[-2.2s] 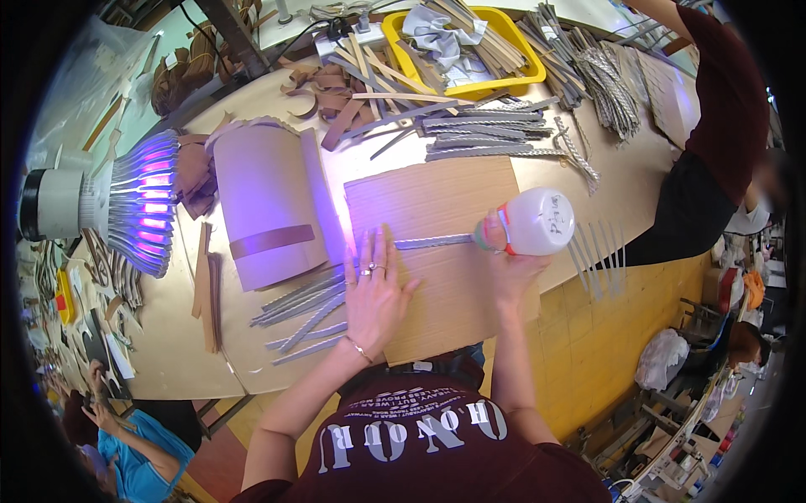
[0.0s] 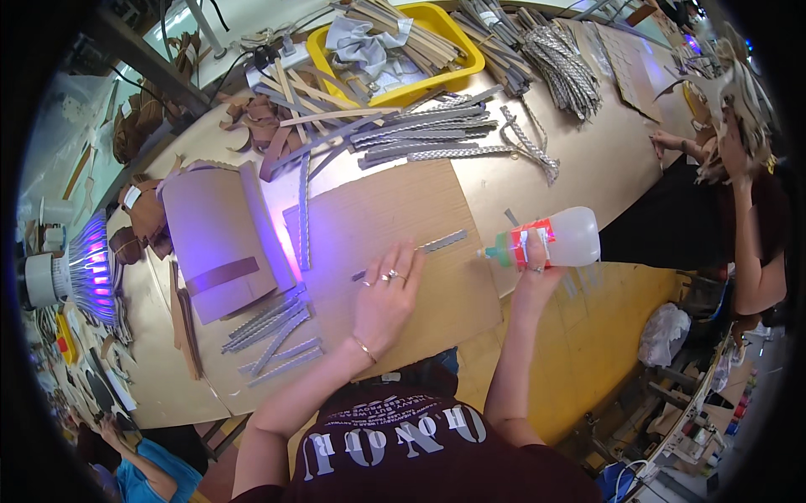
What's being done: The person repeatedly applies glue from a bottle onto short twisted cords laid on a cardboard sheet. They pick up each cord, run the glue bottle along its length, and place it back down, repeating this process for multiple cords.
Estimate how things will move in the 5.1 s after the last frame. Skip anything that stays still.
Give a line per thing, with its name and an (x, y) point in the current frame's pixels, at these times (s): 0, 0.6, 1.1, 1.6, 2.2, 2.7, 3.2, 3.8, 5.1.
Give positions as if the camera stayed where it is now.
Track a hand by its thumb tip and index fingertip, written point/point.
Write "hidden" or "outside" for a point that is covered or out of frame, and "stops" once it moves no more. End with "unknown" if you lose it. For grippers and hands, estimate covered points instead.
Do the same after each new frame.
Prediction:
glue squeeze bottle with red label: (549, 241) (521, 210) (488, 220) (426, 235) (470, 240) (545, 231) (568, 233) (565, 248) (439, 271)
short grey twisted cord: (413, 254) (399, 254) (387, 254) (359, 266) (361, 264) (395, 245) (368, 228) stops
short grey twisted cord: hidden hidden hidden hidden hidden hidden hidden (413, 274) (368, 297)
right hand: (534, 231)/(547, 223) (484, 202)/(502, 200) (447, 213)/(464, 214) (381, 240)/(398, 230) (459, 238)/(463, 228) (534, 218)/(541, 213) (567, 222)/(565, 221) (556, 239)/(562, 230) (394, 271)/(408, 265)

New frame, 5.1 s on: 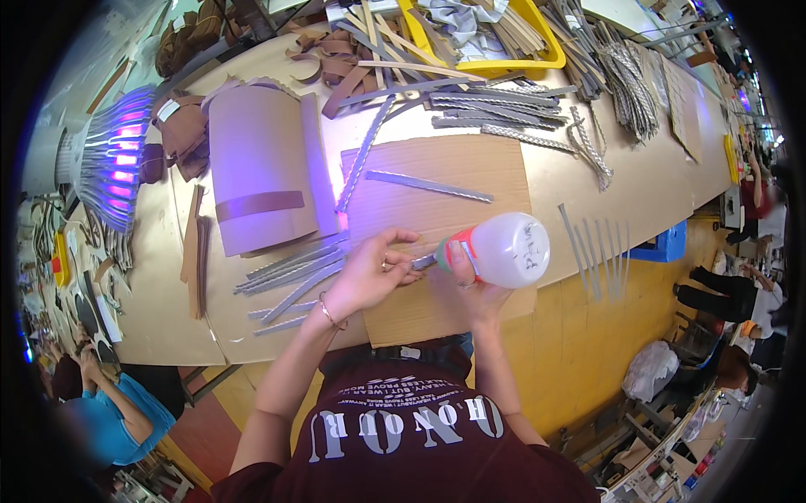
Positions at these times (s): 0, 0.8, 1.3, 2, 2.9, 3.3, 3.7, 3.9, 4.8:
glue squeeze bottle with red label: (497, 250) (544, 244) (626, 251) (618, 264) (617, 270) (621, 286) (614, 276) (604, 270) (558, 243)
short grey twisted cord: (424, 262) (428, 261) (415, 230) (431, 187) (426, 184) stops
short grey twisted cord: (529, 138) (529, 138) (529, 138) (529, 138) (533, 134) (497, 237) (442, 250) (441, 240) hidden
left hand: (407, 265)/(413, 242) (404, 266)/(410, 240) (354, 248)/(367, 234) (395, 185)/(396, 177) (518, 138)/(513, 129) (492, 234)/(486, 226) (460, 310)/(468, 276) (468, 303)/(475, 266) unknown
right hand: (452, 241)/(466, 238) (508, 229)/(525, 228) (618, 233)/(619, 232) (616, 250)/(621, 248) (606, 254)/(611, 255) (615, 272)/(616, 272) (610, 264)/(610, 261) (597, 260)/(603, 255) (527, 228)/(542, 229)

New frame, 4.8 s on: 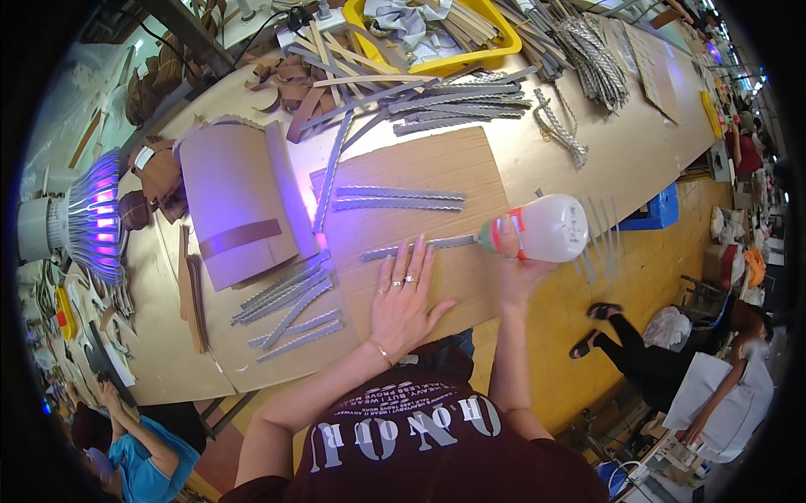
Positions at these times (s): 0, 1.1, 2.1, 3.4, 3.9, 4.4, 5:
glue squeeze bottle with red label: (538, 230) (521, 222) (503, 233) (509, 228) (430, 229) (468, 236) (488, 225)
short grey twisted cord: hidden (420, 246) (393, 252) hidden (379, 252) (393, 250) (396, 251)
right hand: (503, 220)/(520, 218) (483, 216)/(499, 214) (461, 224)/(486, 219) (468, 213)/(493, 212) (380, 238)/(399, 225) (420, 232)/(435, 230) (442, 221)/(464, 213)

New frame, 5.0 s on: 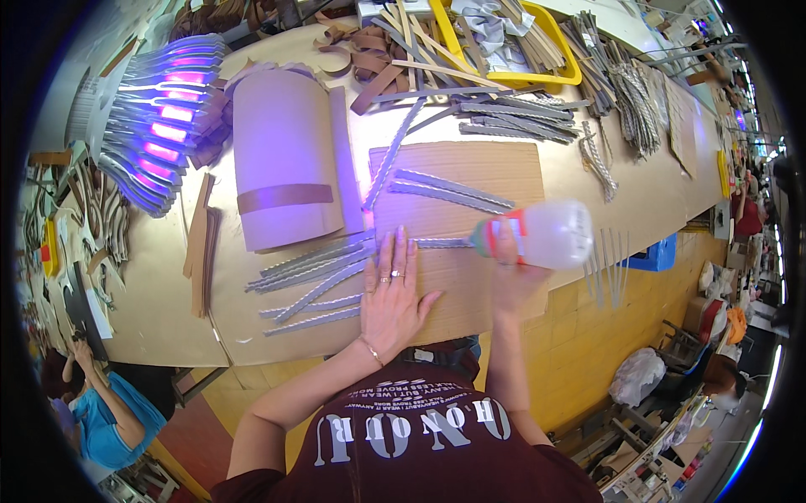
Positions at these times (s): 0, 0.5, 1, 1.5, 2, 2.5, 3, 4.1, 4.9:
glue squeeze bottle with red label: (538, 235) (596, 257) (573, 259) (559, 253) (555, 252) (601, 288) (591, 268) (574, 281) (535, 281)
short grey twisted cord: (435, 244) (453, 241) (458, 235) (441, 206) stops
short grey twisted cord: hidden hidden hidden hidden (540, 131) (478, 266) (469, 272) (456, 272) (447, 274)
left hand: (440, 293)/(408, 240) (437, 289)/(403, 237) (457, 248)/(451, 229) (486, 155)/(485, 141) (536, 135)/(536, 125) (495, 278)/(500, 262) (487, 333)/(478, 282) (447, 321)/(426, 272) (452, 329)/(424, 270)
right hand: (498, 223)/(515, 220) (575, 234)/(584, 237) (580, 258)/(569, 239) (560, 255)/(553, 231) (558, 255)/(549, 231) (598, 286)/(599, 272) (568, 252)/(583, 251) (542, 260)/(565, 259) (495, 265)/(515, 259)

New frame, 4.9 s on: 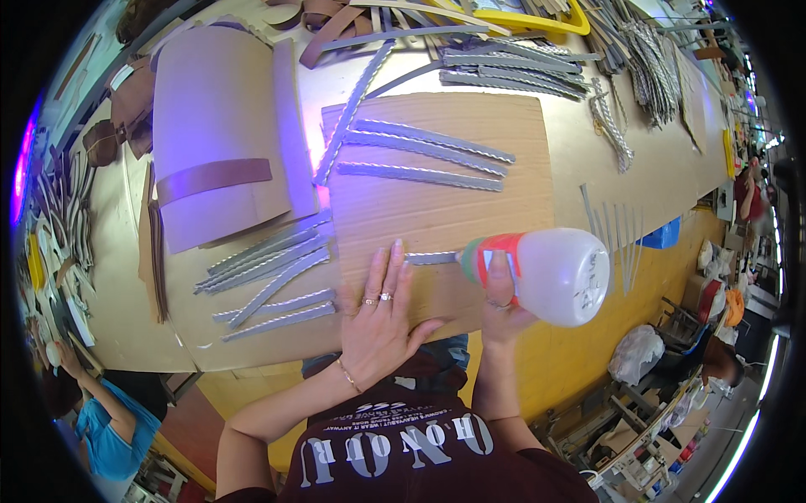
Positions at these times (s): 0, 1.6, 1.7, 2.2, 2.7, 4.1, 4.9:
glue squeeze bottle with red label: (542, 273) (525, 280) (500, 281) (531, 267) (594, 270) (614, 279) (451, 345)
short grey twisted cord: (431, 259) (417, 265) (410, 267) (428, 260) (481, 250) hidden (427, 177)
short grey twisted cord: hidden hidden hidden hidden hidden (558, 115) (437, 257)
left hand: (438, 324)/(401, 257) (401, 283)/(397, 256) (402, 284)/(401, 260) (402, 275)/(407, 263) (465, 265)/(476, 240) (540, 126)/(545, 114) (436, 304)/(451, 256)
right hand: (489, 253)/(515, 244) (472, 267)/(494, 257) (435, 271)/(448, 264) (478, 247)/(493, 246) (592, 274)/(594, 237) (615, 282)/(610, 258) (451, 380)/(469, 325)

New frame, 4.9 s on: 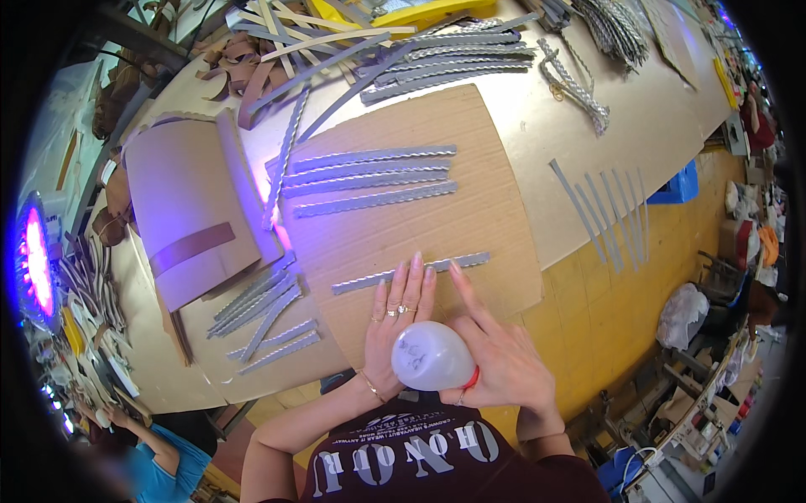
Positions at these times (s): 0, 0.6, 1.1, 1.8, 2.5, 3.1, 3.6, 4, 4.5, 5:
glue squeeze bottle with red label: (436, 357) (432, 348) (444, 340) (475, 328) (576, 267) (528, 272) (498, 273) (442, 285) (490, 286) (594, 254)
short grey twisted cord: (411, 272) (409, 273) (408, 274) (413, 270) (410, 269) (406, 271) (380, 280) (376, 281) (389, 277) (412, 267)
left hand: (424, 316)/(427, 268) (422, 315)/(425, 271) (428, 317)/(424, 271) (426, 334)/(378, 277) (468, 324)/(439, 265) (467, 329)/(438, 266) (391, 330)/(339, 285) (408, 330)/(357, 282) (412, 327)/(350, 282) (391, 322)/(352, 276)
right hand: (440, 392)/(453, 334) (442, 378)/(451, 327) (443, 374)/(459, 326) (461, 364)/(460, 300) (542, 260)/(576, 239) (477, 260)/(510, 247) (444, 261)/(471, 248) (385, 296)/(394, 276) (436, 277)/(456, 262) (581, 242)/(589, 233)

